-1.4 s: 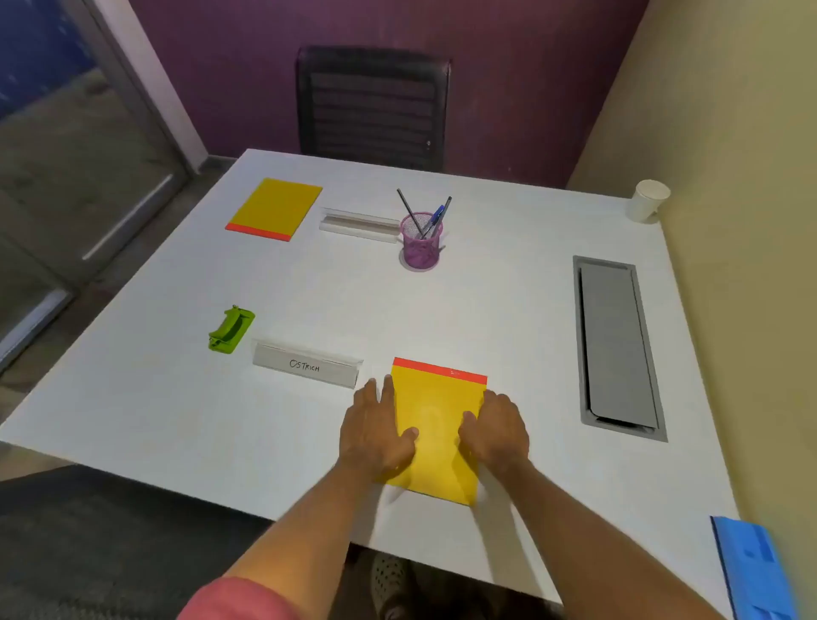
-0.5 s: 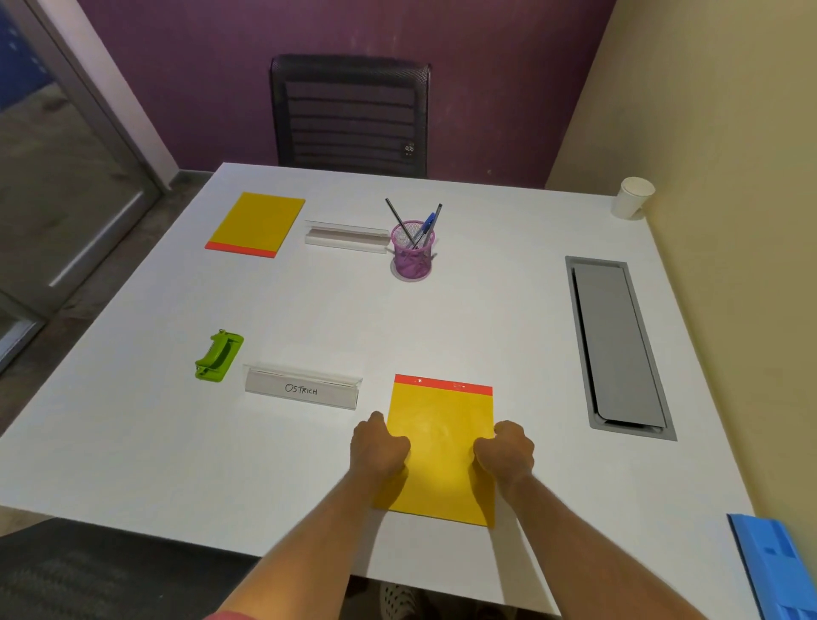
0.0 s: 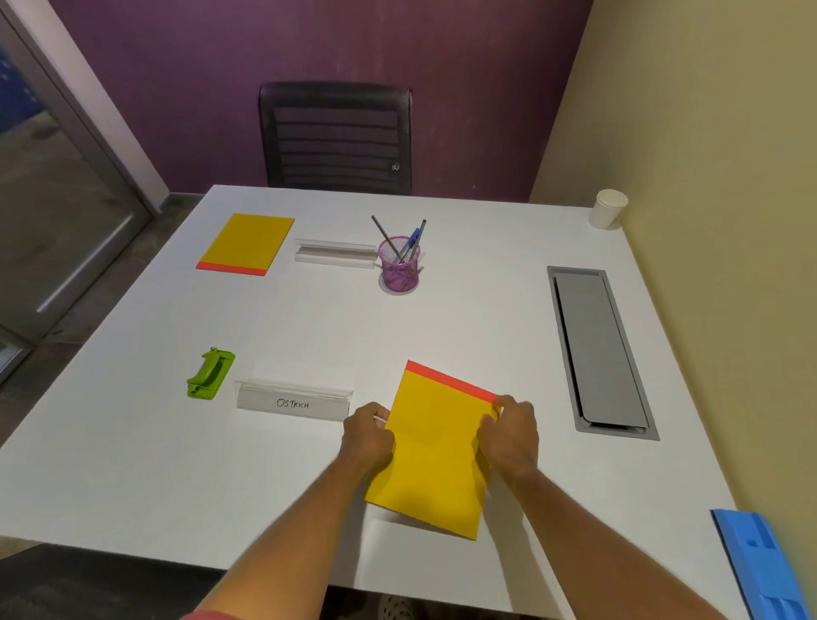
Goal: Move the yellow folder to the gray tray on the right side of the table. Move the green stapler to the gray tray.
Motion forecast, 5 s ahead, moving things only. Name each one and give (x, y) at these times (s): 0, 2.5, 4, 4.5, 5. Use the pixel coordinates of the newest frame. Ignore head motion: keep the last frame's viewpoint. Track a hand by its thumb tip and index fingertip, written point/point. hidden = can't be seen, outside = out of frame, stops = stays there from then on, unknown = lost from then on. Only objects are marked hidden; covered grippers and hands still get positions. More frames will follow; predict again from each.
yellow folder with red strip: (434, 447) (633, 340) stops
left hand: (382, 437)/(390, 421) (574, 356)/(539, 307) (362, 353)/(304, 316) (250, 376)/(184, 365) (223, 381)/(182, 398)
right hand: (486, 416)/(493, 402) (653, 384)/(645, 390) (380, 342)/(400, 289) (256, 357)/(277, 308) (202, 373)/(226, 343)

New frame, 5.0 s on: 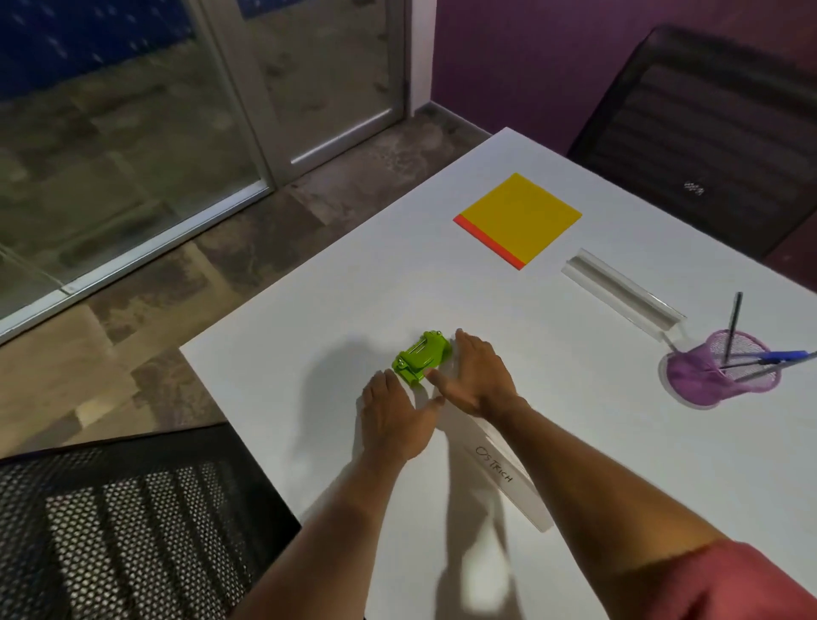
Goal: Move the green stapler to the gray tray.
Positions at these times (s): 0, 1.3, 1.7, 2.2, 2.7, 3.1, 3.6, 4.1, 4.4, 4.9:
green stapler: (423, 357) (433, 344) (486, 357) (602, 431) (776, 586) outside outside outside outside outside
left hand: (440, 391)/(389, 372) (402, 361)/(414, 356) (462, 378)/(459, 364) (575, 447)/(571, 429) (743, 596)/(757, 582) outside outside outside outside outside
right hand: (426, 370)/(456, 339) (460, 347)/(452, 330) (536, 370)/(525, 350) (660, 458)/(659, 441) outside outside outside outside outside outside

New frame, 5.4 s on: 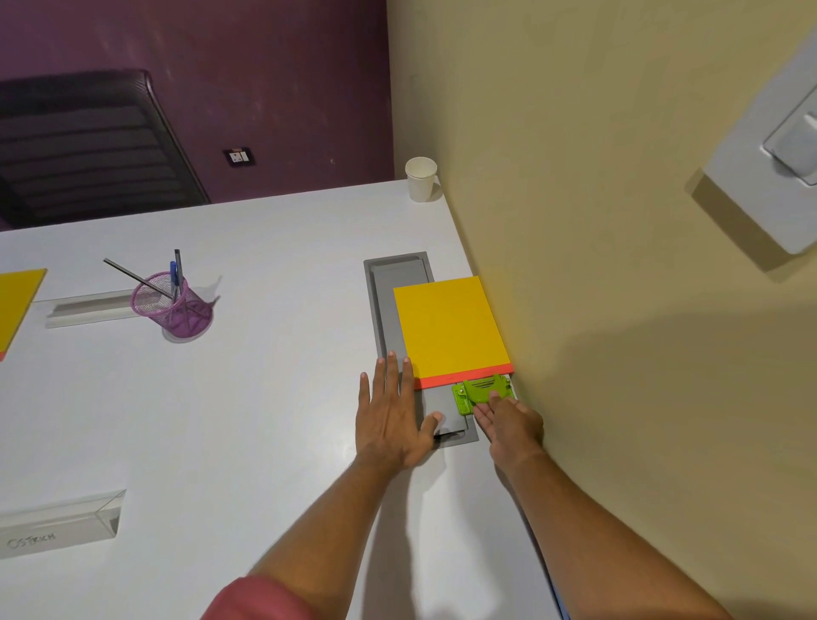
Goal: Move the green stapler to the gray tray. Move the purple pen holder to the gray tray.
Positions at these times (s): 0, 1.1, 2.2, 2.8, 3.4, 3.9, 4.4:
green stapler: (483, 394) (496, 385) stops
left hand: (441, 408)/(405, 355) (365, 437)/(309, 388) unknown
right hand: (486, 400)/(493, 399) (383, 432)/(410, 376) unknown

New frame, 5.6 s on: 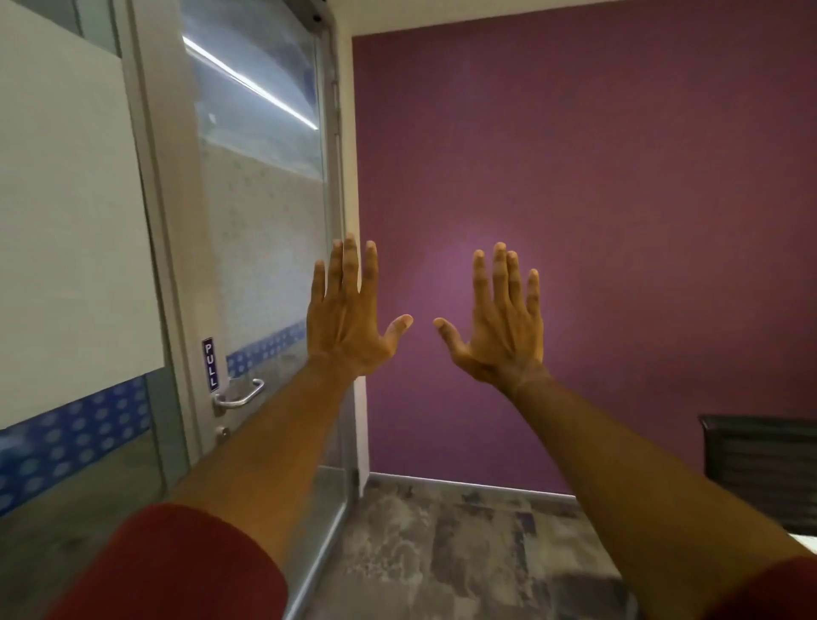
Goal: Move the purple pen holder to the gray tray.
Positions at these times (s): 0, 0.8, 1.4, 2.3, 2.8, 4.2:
left hand: (410, 315)/(366, 242) (515, 311)/(495, 273) (545, 290)/(534, 261) (642, 274)/(633, 248) (709, 274)/(703, 247) outside
right hand: (439, 319)/(485, 255) (526, 312)/(553, 279) (555, 293)/(580, 270) (652, 275)/(677, 254) (714, 274)/(741, 253) outside

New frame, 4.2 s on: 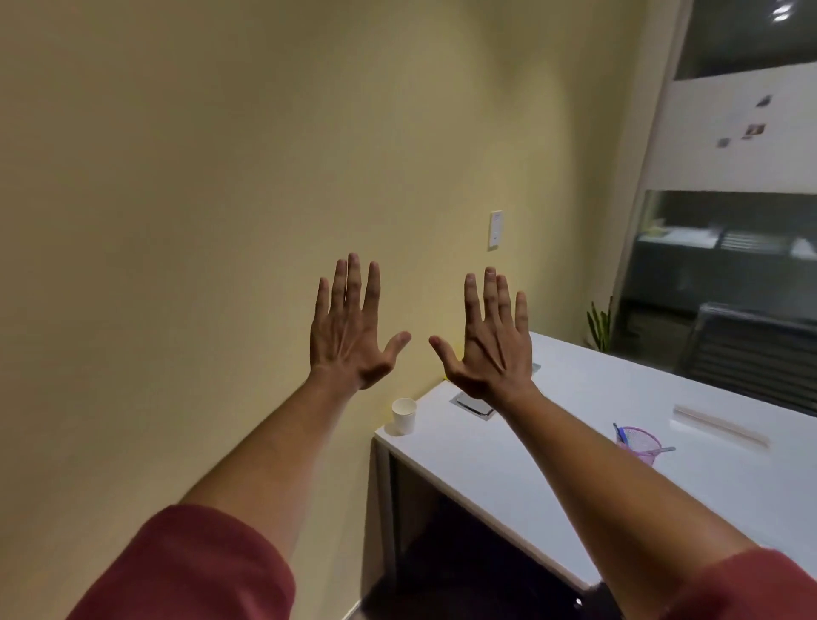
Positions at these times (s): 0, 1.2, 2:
left hand: (408, 327)/(367, 260) (558, 372)/(548, 326) (580, 404)/(589, 368)
right hand: (436, 333)/(476, 274) (578, 381)/(627, 358) (603, 419)/(654, 416)

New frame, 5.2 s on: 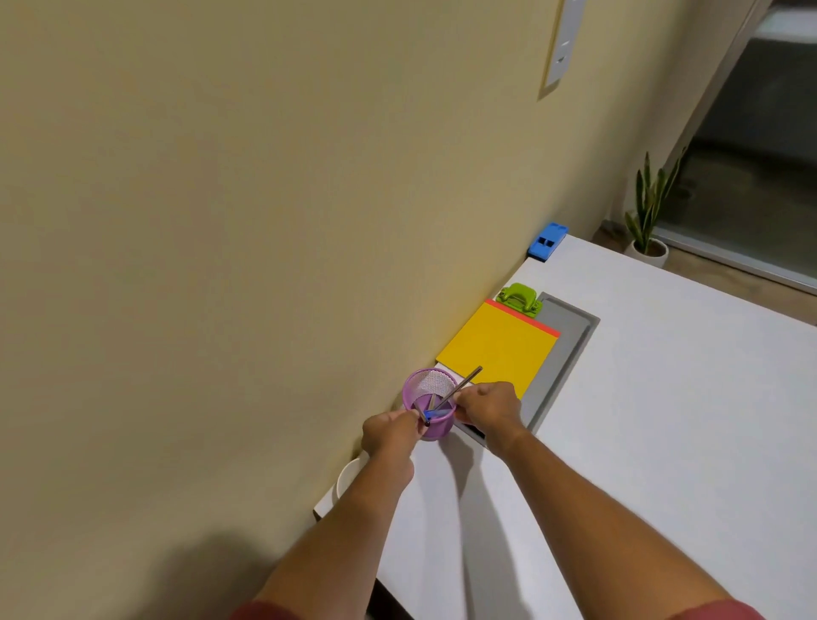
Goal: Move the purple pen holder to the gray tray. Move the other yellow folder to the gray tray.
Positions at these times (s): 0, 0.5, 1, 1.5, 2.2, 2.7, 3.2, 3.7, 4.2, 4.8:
left hand: (419, 420)/(416, 417) (412, 418)/(409, 418) (404, 412)/(403, 420) (443, 406)/(427, 394) (716, 491)/(694, 402) outside outside outside outside outside
right hand: (458, 401)/(456, 406) (451, 397)/(447, 404) (451, 395)/(448, 407) (503, 397)/(510, 419) (757, 510)/outside outside outside outside outside outside

